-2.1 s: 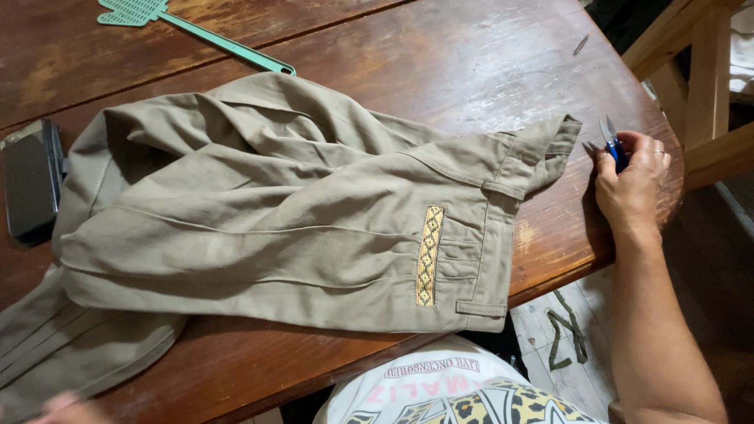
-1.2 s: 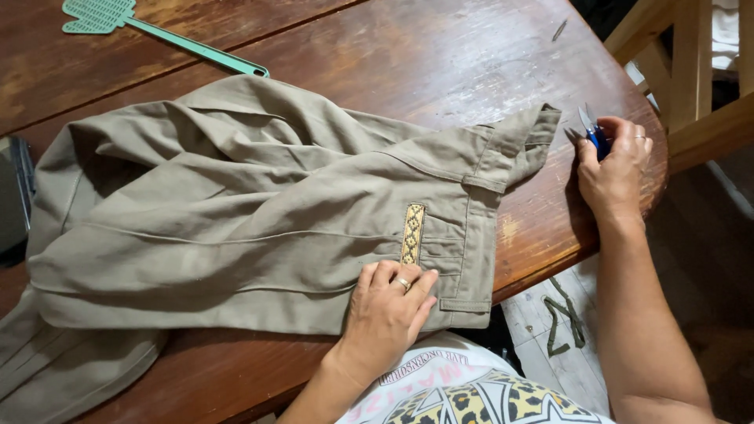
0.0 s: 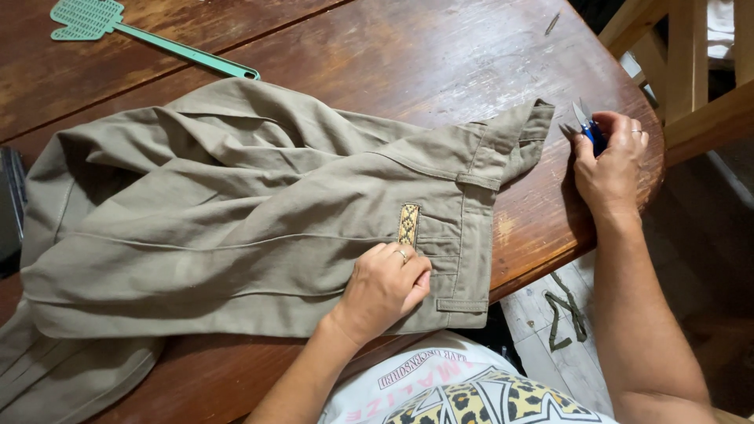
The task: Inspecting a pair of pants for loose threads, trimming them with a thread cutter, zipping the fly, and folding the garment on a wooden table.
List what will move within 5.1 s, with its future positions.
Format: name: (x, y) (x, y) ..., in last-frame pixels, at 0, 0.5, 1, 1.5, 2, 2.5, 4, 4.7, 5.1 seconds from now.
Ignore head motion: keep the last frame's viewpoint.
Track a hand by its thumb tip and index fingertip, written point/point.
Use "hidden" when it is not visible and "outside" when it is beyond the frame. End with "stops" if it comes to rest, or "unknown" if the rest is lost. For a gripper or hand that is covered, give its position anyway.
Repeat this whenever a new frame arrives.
blue thread cutter: (589, 128) (541, 196) (486, 272) (490, 276) (488, 276) (495, 263) (477, 251) (509, 259) (507, 259)
left hand: (428, 270)/(422, 271) (423, 266)/(421, 267) (440, 253)/(439, 253) (436, 273)/(426, 273) (437, 268)/(425, 272) (420, 274)/(415, 274) (416, 305)/(418, 304) (447, 272)/(437, 266) (443, 267)/(435, 264)
right hand: (583, 136)/(595, 120) (525, 223)/(522, 210) (482, 281)/(485, 264) (478, 287)/(485, 265) (476, 295)/(484, 265) (471, 275)/(491, 262) (471, 265)/(474, 252) (486, 277)/(489, 261) (487, 278)/(491, 260)

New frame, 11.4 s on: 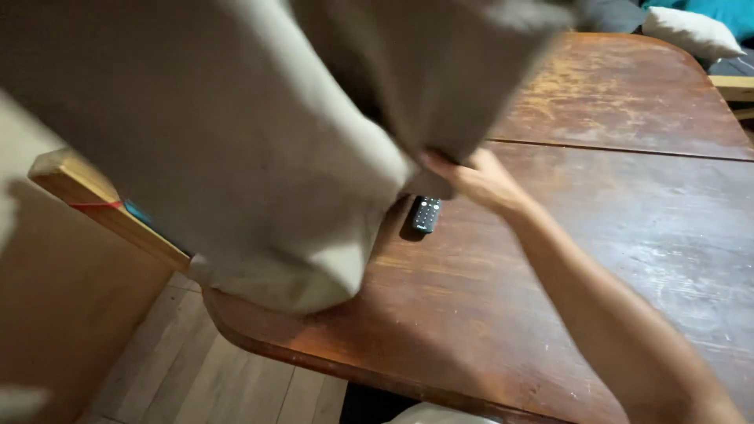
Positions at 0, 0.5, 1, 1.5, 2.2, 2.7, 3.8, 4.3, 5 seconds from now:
khaki pants: (277, 135) (229, 216) (507, 323) (482, 341) (498, 332) stops
black remote with white ring button: (426, 213) (426, 213) (426, 213) (426, 213) (429, 174) (368, 166) (359, 174) stops
right hand: (423, 158)/(430, 144) (408, 96)/(367, 134) unknown

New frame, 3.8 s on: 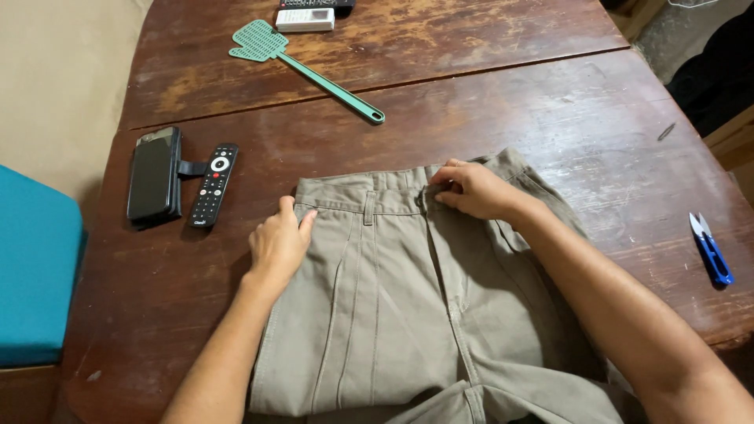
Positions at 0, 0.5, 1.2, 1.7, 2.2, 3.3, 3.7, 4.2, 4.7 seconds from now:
left hand: (311, 216)/(290, 206) (409, 210)/(408, 185) (414, 206)/(416, 205) (419, 204)/(420, 201) (414, 200)/(420, 198) (415, 196)/(414, 198) (420, 199)/(416, 200) (422, 194)/(420, 198) (398, 175)/(375, 203)
right hand: (438, 197)/(434, 184) (438, 202)/(434, 191) (426, 205)/(421, 196) (427, 207)/(420, 198) (421, 202)/(420, 188) (428, 195)/(431, 180) (425, 192)/(431, 186) (421, 210)/(427, 197) (429, 197)/(428, 188)

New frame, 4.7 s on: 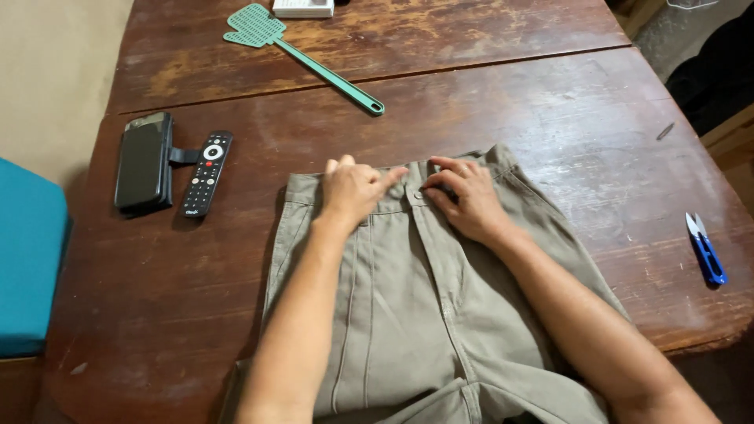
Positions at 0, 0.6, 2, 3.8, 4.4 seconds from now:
khaki pants: (430, 306) (438, 298) (426, 121) (438, 132) (437, 132)
left hand: (399, 168)/(375, 197) (304, 190)/(287, 190) outside (387, 110)/(398, 96) (467, 160)/(444, 178)
right hand: (430, 191)/(429, 183) (526, 177)/(525, 153) outside unknown

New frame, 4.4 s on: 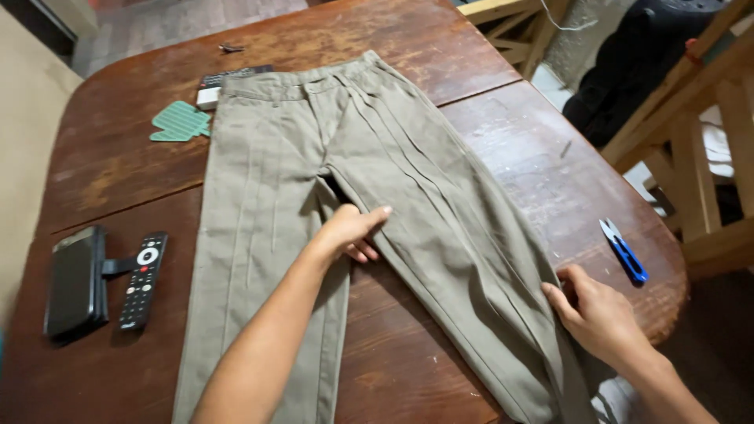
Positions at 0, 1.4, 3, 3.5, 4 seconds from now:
khaki pants: (359, 194) (353, 203) (338, 215) (313, 241) (313, 235)
left hand: (391, 214)/(378, 233) (527, 406)/(542, 420) outside outside (156, 414)/outside
right hand: (544, 290)/(558, 284) (578, 362)/(593, 362) unknown

